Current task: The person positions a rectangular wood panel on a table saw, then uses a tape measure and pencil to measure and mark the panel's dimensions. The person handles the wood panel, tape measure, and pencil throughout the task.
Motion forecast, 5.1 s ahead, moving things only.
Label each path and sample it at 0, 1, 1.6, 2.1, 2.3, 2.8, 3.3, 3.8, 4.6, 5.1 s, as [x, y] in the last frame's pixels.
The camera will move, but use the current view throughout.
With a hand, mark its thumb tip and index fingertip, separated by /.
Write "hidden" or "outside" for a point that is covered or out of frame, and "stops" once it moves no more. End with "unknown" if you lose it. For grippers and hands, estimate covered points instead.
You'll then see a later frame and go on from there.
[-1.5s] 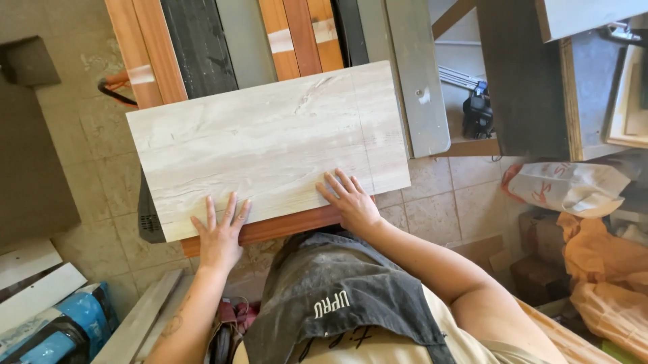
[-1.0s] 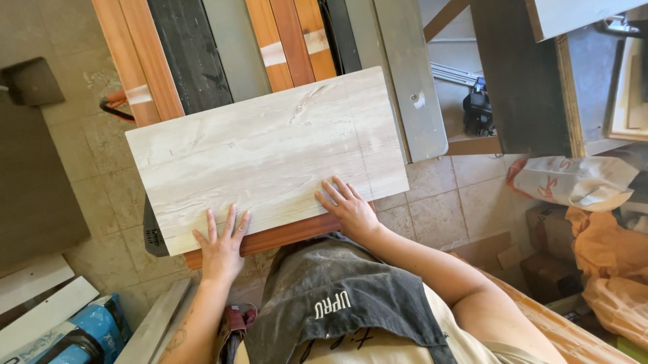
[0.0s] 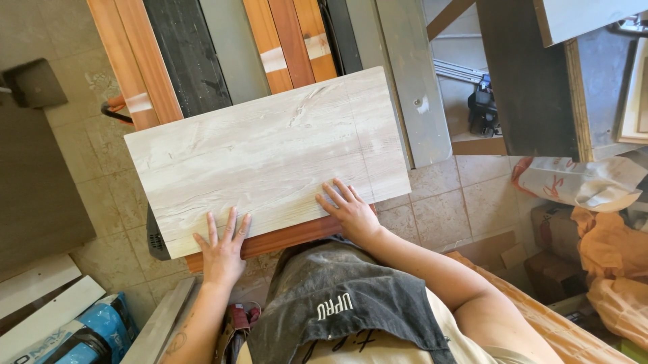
pale wood-grain panel: [272, 160] [270, 157] [269, 154] [268, 153] [269, 152] [267, 150] [266, 145] [264, 144] [264, 127] [263, 120]
reddish wooden crosscut sled: [283, 238] [283, 235] [282, 232] [281, 231] [281, 230] [280, 228] [279, 225] [276, 221] [276, 210] [273, 203]
left hand: [234, 262]/[249, 219] [232, 257]/[249, 215] [231, 256]/[249, 213] [231, 254]/[248, 211] [232, 253]/[248, 210] [230, 250]/[247, 208] [231, 248]/[246, 204] [231, 245]/[245, 199] [226, 234]/[240, 189] [241, 235]/[238, 182]
right hand: [348, 225]/[318, 197] [348, 219]/[318, 194] [348, 217]/[318, 192] [349, 215]/[318, 191] [349, 215]/[318, 190] [349, 213]/[317, 187] [347, 215]/[316, 185] [349, 211]/[317, 180] [344, 206]/[313, 170] [339, 200]/[309, 162]

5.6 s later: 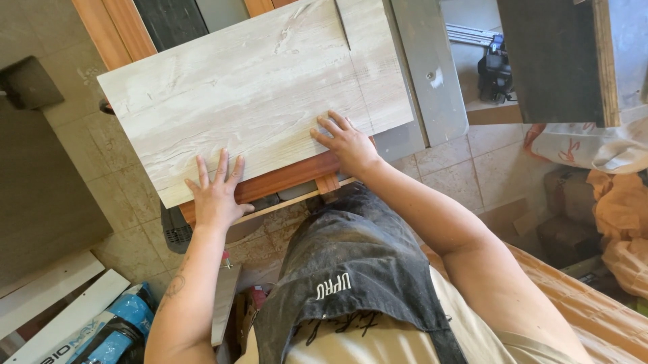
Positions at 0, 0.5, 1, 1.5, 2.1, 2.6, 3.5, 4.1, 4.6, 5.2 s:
pale wood-grain panel: [263, 94] [259, 85] [255, 78] [251, 75] [247, 65] [245, 58] [242, 51] [239, 48] [236, 46] [233, 43]
reddish wooden crosscut sled: [280, 179] [277, 170] [273, 163] [271, 156] [267, 145] [265, 138] [261, 131] [259, 127] [256, 123] [254, 119]
left hand: [251, 214]/[242, 160] [247, 205]/[238, 151] [245, 197]/[234, 142] [257, 179]/[254, 136] [259, 165]/[253, 121] [256, 160]/[250, 113] [251, 153]/[245, 107] [248, 150]/[242, 103] [246, 146]/[240, 98] [244, 142]/[237, 94]
right hand: [346, 164]/[314, 134] [345, 150]/[312, 124] [344, 149]/[308, 114] [340, 136]/[305, 106] [339, 114]/[300, 93] [338, 108]/[296, 85] [331, 101]/[292, 78] [329, 98]/[290, 74] [326, 93]/[288, 69] [326, 88]/[286, 64]

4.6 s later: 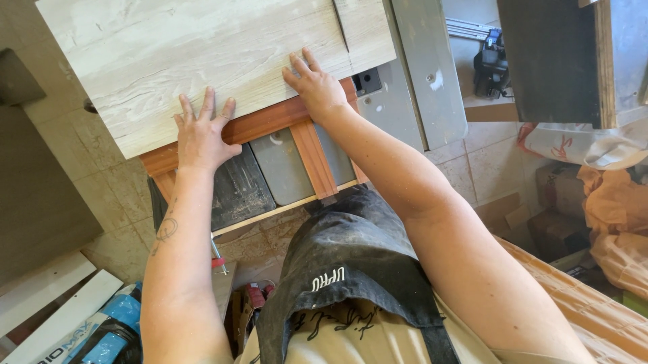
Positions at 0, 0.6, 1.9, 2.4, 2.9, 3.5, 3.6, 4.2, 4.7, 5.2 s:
pale wood-grain panel: [229, 44] [226, 42] [198, 39] [196, 34] [194, 24] [194, 21] [196, 20] [195, 33] [215, 71] [237, 102]
reddish wooden crosscut sled: [251, 125] [249, 121] [244, 107] [243, 104] [243, 106] [243, 109] [243, 112] [245, 118] [259, 151] [277, 186]
narrow pale wood offcut: hidden hidden [356, 8] [356, 8] outside outside outside outside hidden hidden
left hand: [242, 149]/[234, 100] [239, 145]/[232, 95] [233, 130]/[224, 78] [233, 129]/[222, 76] [229, 131]/[220, 81] [208, 54]/[179, 27] [208, 26]/outside [209, 2]/outside [227, 43]/outside [246, 89]/[190, 32]
right hand: [323, 94]/[284, 69] [324, 88]/[282, 64] [307, 82]/[278, 47] [399, 58]/[392, 29] [428, 0]/outside [278, 146]/[268, 110] [271, 142]/[255, 100] [262, 160]/[252, 108] [278, 188]/[266, 140] [293, 219]/[281, 177]

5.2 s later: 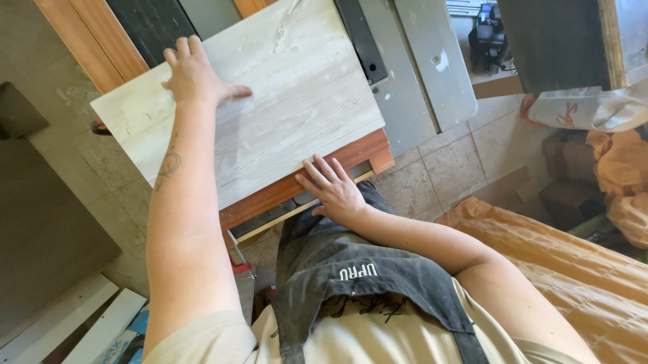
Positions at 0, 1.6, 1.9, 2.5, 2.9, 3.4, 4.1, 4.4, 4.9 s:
pale wood-grain panel: [246, 106] hidden [253, 127] [254, 131] [253, 132] [251, 131] [250, 134] [240, 140] [241, 135]
reddish wooden crosscut sled: [294, 184] [304, 199] stops
right hand: [312, 215]/[296, 175] [357, 180]/[370, 167] [379, 171]/[393, 157] [388, 147]/[393, 155] [392, 148]/[391, 159] [396, 148]/[389, 159] stops

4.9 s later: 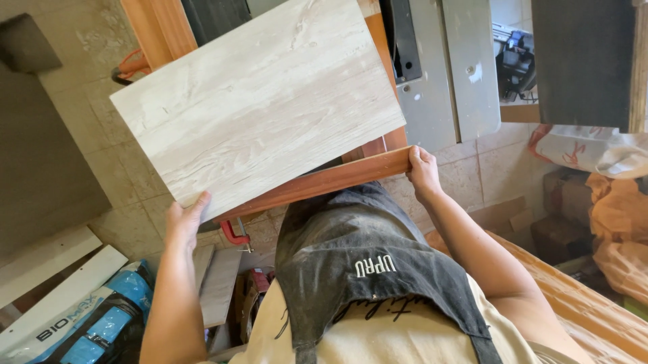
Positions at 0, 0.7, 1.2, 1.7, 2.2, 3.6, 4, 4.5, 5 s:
pale wood-grain panel: [263, 105] [265, 107] [264, 117] [266, 116] [265, 126] [276, 135] [264, 134] [269, 137] [278, 134]
reddish wooden crosscut sled: [316, 183] [317, 186] [321, 189] [320, 194] [322, 198] [325, 207] [320, 208] stops
left hand: [208, 193]/[188, 196] [212, 198]/[193, 195] [221, 212]/[203, 205] [224, 217]/[203, 211] [225, 226]/[204, 219] [234, 233]/[218, 230] [217, 230]/[202, 221] [213, 230]/[197, 218] [215, 213]/[198, 201]
right hand: [417, 145]/[409, 157] [413, 154]/[408, 167] [416, 153]/[410, 164] [411, 153]/[409, 166] [409, 161]/[410, 171] [414, 176]/[417, 182] [397, 166]/[415, 143] [397, 169]/[407, 158] [404, 174]/[411, 167]

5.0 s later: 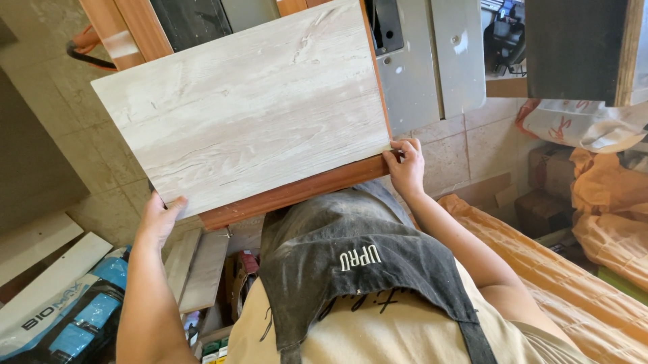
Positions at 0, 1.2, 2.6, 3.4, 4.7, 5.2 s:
pale wood-grain panel: [251, 111] [281, 112] [276, 117] [281, 122] [279, 125] [269, 126]
reddish wooden crosscut sled: [297, 190] [305, 191] [307, 196] [310, 200] [306, 197] [304, 198]
right hand: [386, 153]/[392, 145] [356, 186]/[351, 155] [339, 195]/[324, 173] [339, 197]/[331, 175] [354, 196]/[328, 170] [353, 196]/[329, 166]

